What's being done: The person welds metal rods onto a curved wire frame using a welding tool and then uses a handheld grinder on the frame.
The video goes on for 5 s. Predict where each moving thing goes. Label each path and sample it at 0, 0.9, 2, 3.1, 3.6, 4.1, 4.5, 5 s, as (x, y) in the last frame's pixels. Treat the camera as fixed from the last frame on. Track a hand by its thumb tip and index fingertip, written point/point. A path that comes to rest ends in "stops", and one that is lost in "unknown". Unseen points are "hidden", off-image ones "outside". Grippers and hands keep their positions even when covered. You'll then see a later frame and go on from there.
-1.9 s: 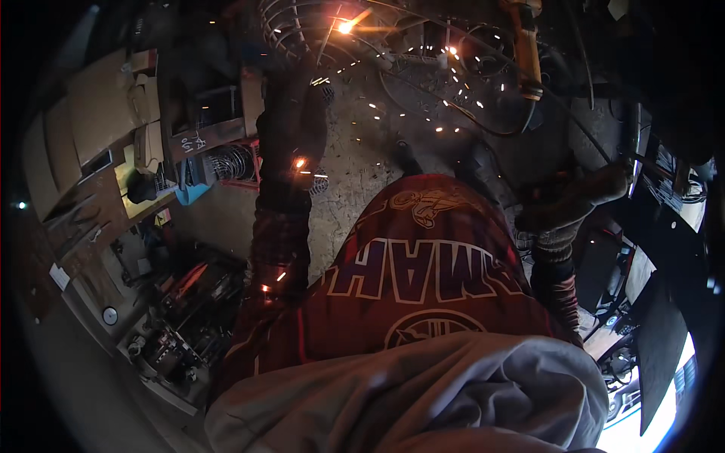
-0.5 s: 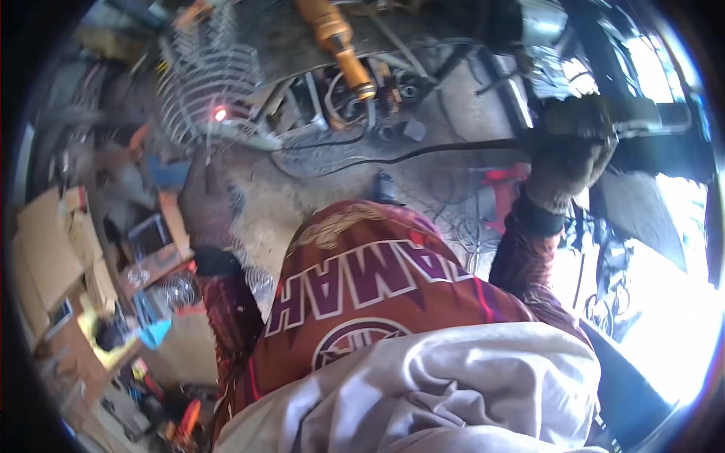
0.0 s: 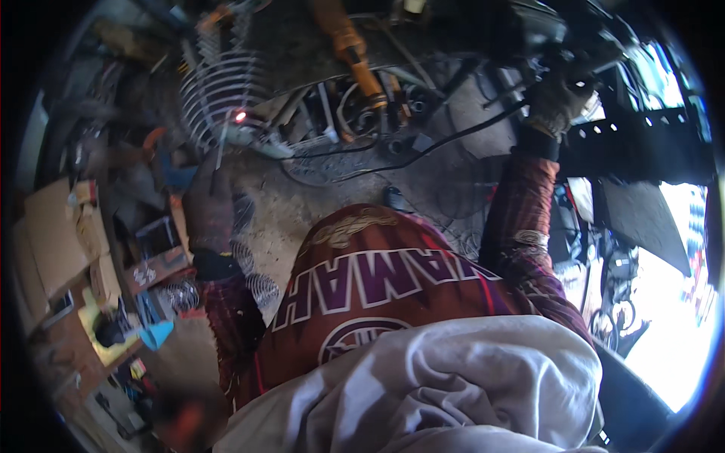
welding electrode holder: (580, 62) (554, 54) (478, 77) stops
short metal rod: (221, 145) (201, 181) hidden (174, 81) stops
curved wire cage frame: (224, 96) (224, 96) (232, 118) stops
left hand: (220, 168)/(216, 149) (204, 219)/(200, 202) (185, 94)/(174, 82) (189, 94)/(175, 84) (188, 97)/(183, 90) (186, 95)/(174, 86) (187, 90)/(177, 82) (182, 94)/(172, 83)
right hand: (563, 54)/(578, 55) (533, 38)/(557, 54) (292, 130)/(268, 129) (260, 156)/(263, 143) (264, 141)/(255, 136) (251, 150)/(258, 145) (284, 154)/(269, 152) (269, 142)/(254, 142)

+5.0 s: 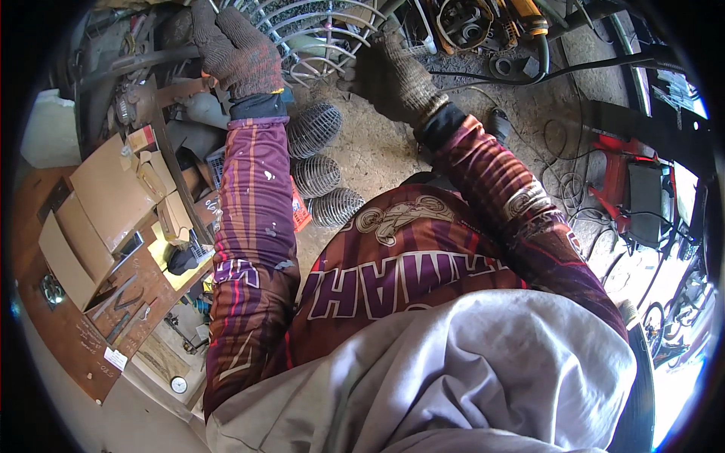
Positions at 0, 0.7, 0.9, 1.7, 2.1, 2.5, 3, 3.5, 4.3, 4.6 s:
short metal rod: (213, 7) (216, 5) (249, 35) (341, 133) (352, 139) (363, 131) (397, 145) (376, 121) (310, 54) (315, 51)
left hand: (227, 12)/(208, 5) (233, 8)/outside (239, 7)/outside (342, 173)/(340, 153) (350, 177)/(349, 158) (359, 170)/(356, 152) (390, 182)/(386, 163) (372, 165)/(364, 142) (310, 112)/(299, 79) (320, 114)/(311, 81)
right hand: (369, 56)/(345, 56) (376, 37)/(346, 43) (397, 62)/(373, 69) (432, 118)/(428, 126) (420, 128)/(425, 136) (448, 130)/(447, 134) (487, 132)/(486, 139) (515, 133)/(513, 139) (497, 152)/(496, 159) (505, 147)/(504, 154)

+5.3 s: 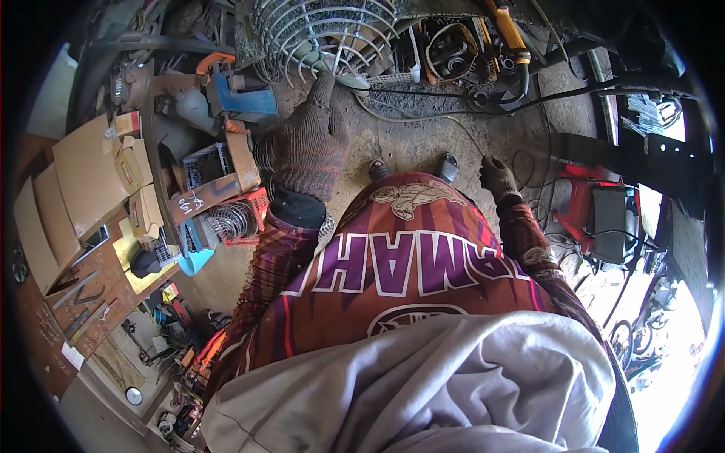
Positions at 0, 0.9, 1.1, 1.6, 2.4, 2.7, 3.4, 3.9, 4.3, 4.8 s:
welding electrode holder: (648, 83) (669, 92) (666, 86) (668, 100) (686, 303) (635, 312) (594, 210) (555, 176) (542, 163) (536, 155)
short metal rod: (339, 54) (342, 53) (340, 53) (341, 55) (352, 53) (359, 49) (338, 55) stops
left hand: (333, 105)/(326, 73) (334, 96)/(328, 73) (335, 95)/(332, 71) (346, 94)/(342, 69) (351, 87)/(346, 64) (354, 86)/(353, 63) (334, 93)/(326, 70) (335, 96)/(327, 73) (335, 97)/(326, 74) (338, 102)/(334, 79)
right hand: (486, 155)/(481, 161) (615, 53)/(627, 67) (621, 53)/(627, 68) (644, 71)/(649, 82) (674, 226)/(681, 217) (639, 223)/(652, 222) (547, 175)/(554, 157) (517, 164)/(519, 151) (508, 161)/(512, 149) (500, 159)/(506, 144)

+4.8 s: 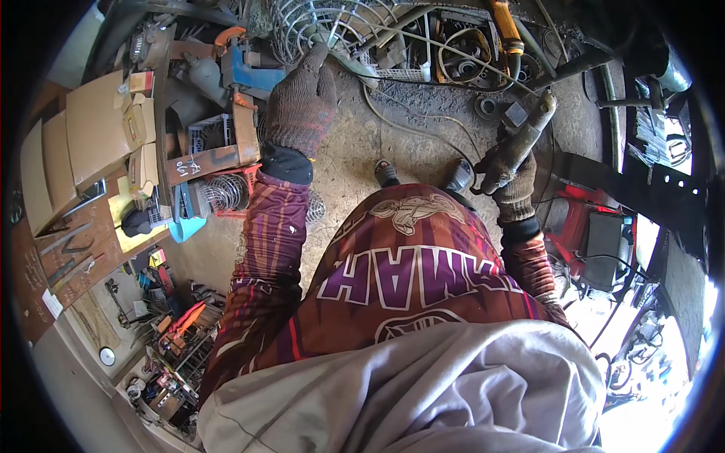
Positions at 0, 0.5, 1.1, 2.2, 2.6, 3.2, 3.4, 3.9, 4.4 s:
left hand: (327, 74)/(327, 52) (327, 71)/(322, 49) (329, 71)/(325, 47) (328, 70)/(323, 47) (323, 74)/(318, 52) (325, 68)/(324, 48) (327, 69)/(325, 48) (326, 75)/(325, 51) (321, 84)/(313, 68)

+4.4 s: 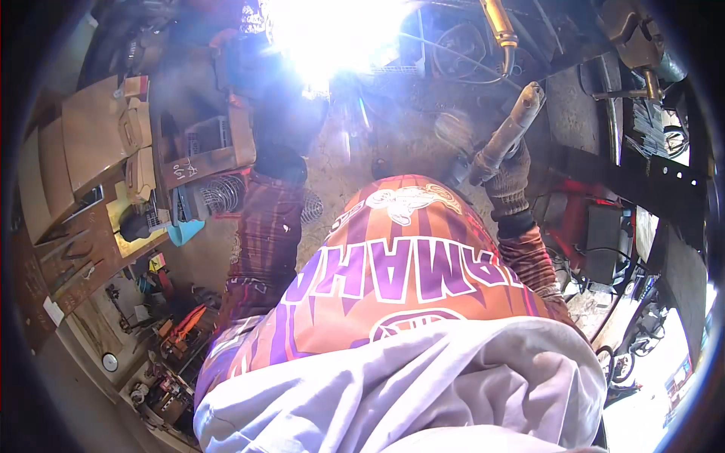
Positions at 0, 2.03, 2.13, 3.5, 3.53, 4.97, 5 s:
left hand: (318, 82)/(309, 66) (319, 69)/(314, 45) stops

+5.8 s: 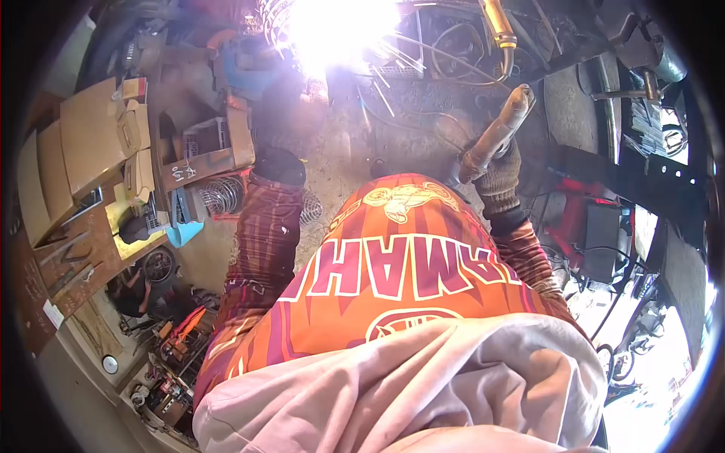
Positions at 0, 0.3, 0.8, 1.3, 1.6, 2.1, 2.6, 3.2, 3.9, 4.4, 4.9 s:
welding electrode holder: (498, 133) (498, 131) (501, 134) (497, 131) (556, 149) (650, 199) (687, 181) (662, 93) (654, 88) stops
short metal rod: hidden hidden (320, 35) (320, 34) (321, 34) (321, 33) (323, 30) (285, 68) (237, 110) (240, 1) outside
curved wire cage frame: (312, 22) (312, 22) (312, 22) (312, 22) (312, 22) (312, 22) (312, 22) (312, 22) (312, 22) (295, 25) outside
left hand: (311, 94)/(297, 77) (311, 86)/(303, 67) (319, 69)/(315, 46) (305, 94)/(297, 78) (320, 78)/(311, 56) (318, 69)/(315, 50) (312, 65)/(306, 44) (280, 99)/(282, 78) (239, 141)/(238, 121) (239, 41)/(239, 21) outside
right hand: (467, 146)/(483, 132) (470, 143)/(483, 127) (470, 146)/(486, 131) (465, 144)/(480, 134) (490, 140)/(494, 122) (601, 164)/(619, 152) (693, 166)/(697, 167) unknown

